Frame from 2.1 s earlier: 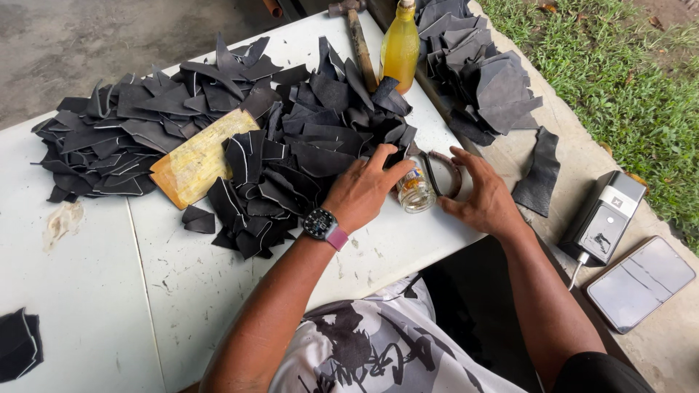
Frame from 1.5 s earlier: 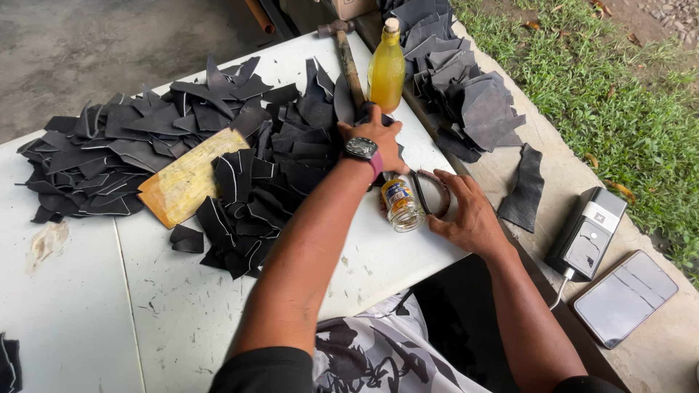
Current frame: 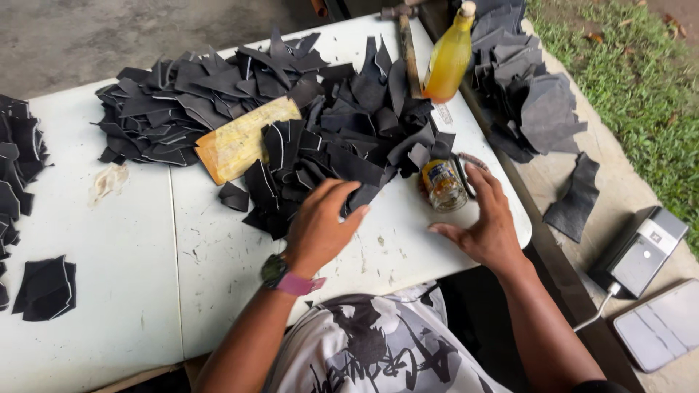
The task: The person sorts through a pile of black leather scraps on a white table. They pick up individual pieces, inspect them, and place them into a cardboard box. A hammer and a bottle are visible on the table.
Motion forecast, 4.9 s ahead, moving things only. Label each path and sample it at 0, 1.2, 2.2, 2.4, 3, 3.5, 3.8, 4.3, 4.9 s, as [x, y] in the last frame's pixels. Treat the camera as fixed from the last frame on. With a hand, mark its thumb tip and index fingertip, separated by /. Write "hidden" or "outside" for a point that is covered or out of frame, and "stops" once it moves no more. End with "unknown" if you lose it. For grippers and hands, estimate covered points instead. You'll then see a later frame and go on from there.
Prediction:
heap of black leather scraps: [306, 180] [299, 179] [299, 183] [290, 188] [297, 181] [297, 181] [299, 188] [294, 187] [290, 176]
narrow notched black leather strip: hidden hidden hidden hidden [238, 211] [233, 187] [212, 176] [246, 153] [329, 217]
left hand: [365, 207]/[354, 183] [287, 228]/[257, 186] [311, 236]/[286, 217] [315, 232]/[297, 225] [242, 208]/[241, 205] [234, 186]/[230, 184] [211, 162]/[214, 162] [249, 154]/[248, 151] [327, 207]/[322, 187]
right hand: [434, 227]/[468, 165] [339, 225]/[326, 192] [360, 229]/[357, 202] [352, 245]/[347, 223] [310, 266]/[290, 234] [326, 217]/[318, 202] [278, 164]/[274, 124] [276, 170]/[281, 137] [354, 246]/[351, 218]

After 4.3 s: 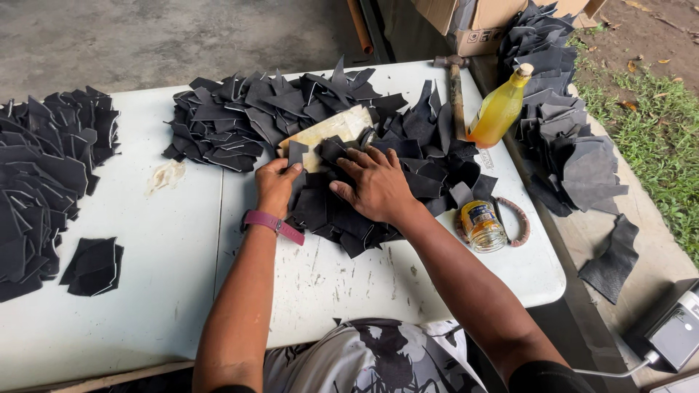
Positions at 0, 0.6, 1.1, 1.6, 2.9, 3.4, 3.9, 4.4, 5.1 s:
narrow notched black leather strip: [296, 166] [374, 236] [428, 256] [413, 229] [394, 230] [406, 241] [411, 237] [418, 242] [432, 262]
left hand: [299, 167]/[298, 164] [374, 225]/[372, 207] [414, 285]/[423, 259] [412, 252]/[419, 214] [396, 238]/[394, 207] [406, 252]/[406, 218] [407, 252]/[410, 218] [411, 249]/[419, 208] [419, 268]/[439, 222]
right hand: [331, 185]/[339, 156] [394, 267]/[393, 239] [447, 239]/[454, 210] [440, 264]/[448, 227] [472, 269]/[486, 247] [470, 255]/[479, 235] [474, 257]/[482, 235] [483, 270]/[486, 251] [481, 270]/[464, 225]

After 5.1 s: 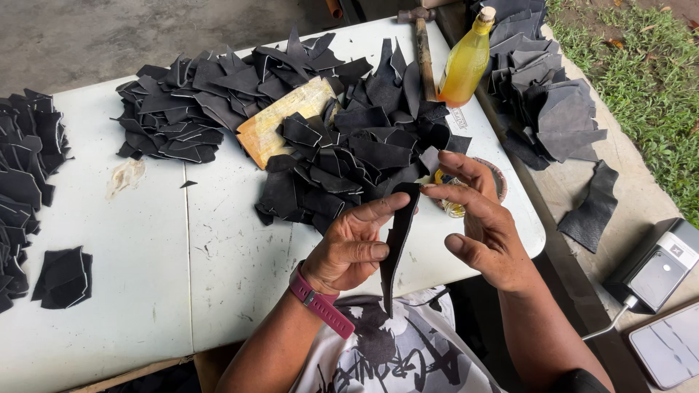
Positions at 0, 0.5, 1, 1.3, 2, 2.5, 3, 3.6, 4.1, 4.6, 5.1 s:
narrow notched black leather strip: [399, 242] [397, 242] [390, 235] [391, 230] [389, 217] [373, 199] [381, 193] [399, 200] [388, 198] [388, 204] [356, 215]
left hand: [384, 250]/[405, 198] [386, 251]/[405, 198] [381, 242]/[398, 192] [379, 236]/[391, 190] [380, 246]/[394, 184] [370, 231]/[376, 171] [375, 226]/[376, 184] [389, 234]/[398, 184] [381, 230]/[389, 180] [379, 239]/[389, 183] [350, 245]/[355, 192]
right hand: [448, 245]/[428, 198] [440, 244]/[429, 187] [427, 284]/[406, 240] [426, 301]/[400, 266] [422, 282]/[400, 247] [446, 273]/[440, 252] [466, 240]/[458, 211] [430, 280]/[412, 232] [429, 311]/[402, 286] [414, 281]/[393, 247] [422, 210]/[418, 154]

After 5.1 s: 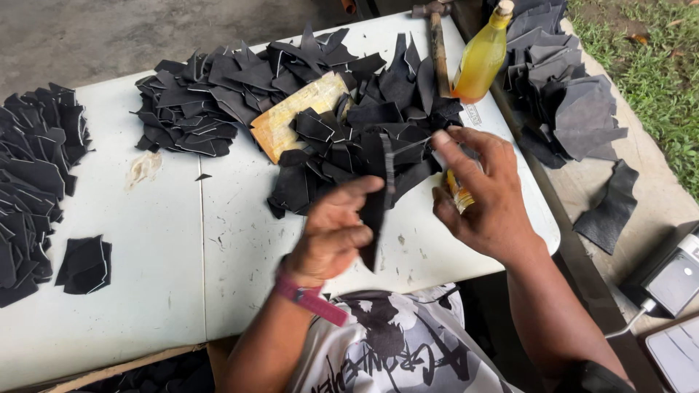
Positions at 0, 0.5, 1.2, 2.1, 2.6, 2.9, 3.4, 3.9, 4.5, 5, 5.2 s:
heap of black leather scraps: [323, 164] [320, 161] [334, 165] [317, 178] [340, 159] stops
narrow notched black leather strip: [376, 200] [216, 217] [243, 203] [249, 191] [264, 184] [256, 185] stops
wide tapered black leather piece: hidden hidden hidden hidden hidden hidden [347, 194] [350, 179] [364, 182] [397, 211] [400, 216]
left hand: [368, 233]/[374, 181] [226, 227]/[181, 194] [238, 201]/[239, 197] [247, 191]/[252, 186] [267, 192]/[268, 174] [318, 205]/[302, 196] [333, 194]/[327, 176] [355, 195]/[354, 177] [375, 193]/[372, 170] [392, 219]/[400, 182] [395, 225]/[404, 187]
right hand: [442, 201]/[439, 143] [329, 225]/[305, 171] [320, 226]/[290, 178] [324, 236]/[291, 189] [477, 224]/[477, 194] [498, 229]/[504, 205] [477, 232]/[483, 206] [485, 239]/[484, 210] [491, 241]/[487, 218] [447, 245]/[436, 187] [447, 243]/[438, 183]

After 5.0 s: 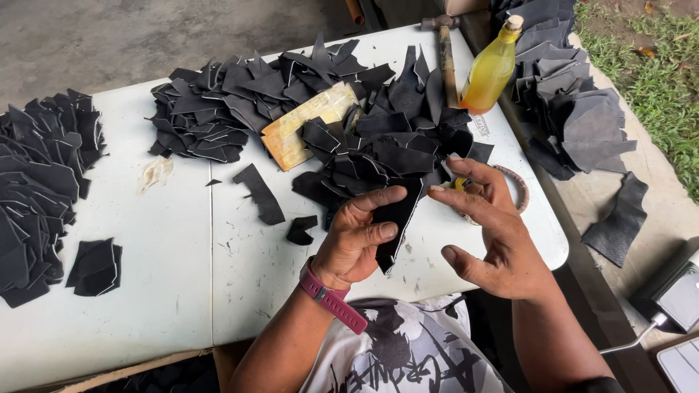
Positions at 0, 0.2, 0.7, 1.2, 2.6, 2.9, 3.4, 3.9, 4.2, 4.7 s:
wide tapered black leather piece: [398, 221] [401, 225] [397, 223] [396, 217] [385, 178] [382, 174] [384, 174] [382, 175] [378, 176] [377, 171]
left hand: [393, 228]/[401, 192] [396, 235]/[406, 197] [392, 230]/[403, 195] [390, 226]/[400, 189] [390, 204]/[382, 175] [386, 210]/[383, 170] [382, 222]/[382, 175] [382, 221]/[381, 174] [381, 219]/[381, 169] [381, 224]/[377, 164]
right hand: [448, 256]/[437, 197] [447, 253]/[438, 194] [445, 265]/[425, 215] [435, 270]/[420, 212] [407, 236]/[450, 201] [402, 247]/[430, 209] [412, 249]/[408, 196] [415, 257]/[407, 209] [417, 272]/[405, 230] [412, 283]/[399, 237]

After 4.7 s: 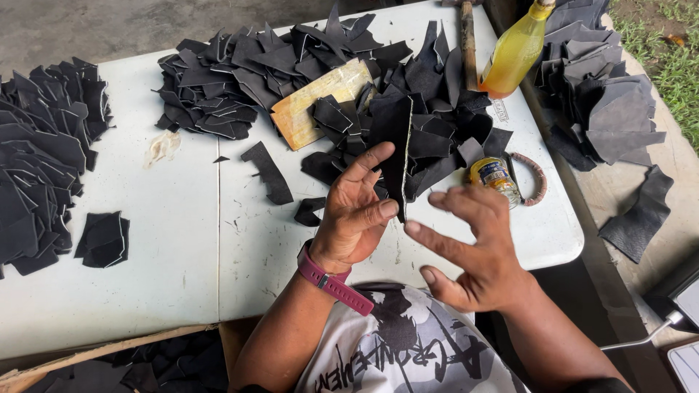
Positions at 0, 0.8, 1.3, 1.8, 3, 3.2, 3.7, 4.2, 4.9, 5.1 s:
wide tapered black leather piece: [392, 153] [396, 162] [399, 166] [398, 175] [395, 184] [375, 182] [350, 174] [365, 166] [395, 158] [397, 155]
left hand: [394, 208]/[392, 145] [395, 217]/[394, 154] [393, 219]/[396, 160] [403, 226]/[403, 171] [383, 188]/[367, 149] [368, 179]/[365, 165] [339, 167]/[336, 159] [350, 163]/[347, 154] [376, 150]/[373, 140] [380, 140]/[378, 132]
right hand: [423, 270]/[412, 223] [420, 256]/[413, 210] [418, 248]/[414, 197] [472, 159]/[494, 90] [398, 222]/[429, 145] [409, 219]/[456, 141] [392, 248]/[427, 171] [411, 218]/[451, 158] [421, 208]/[448, 157] [420, 210]/[447, 158]

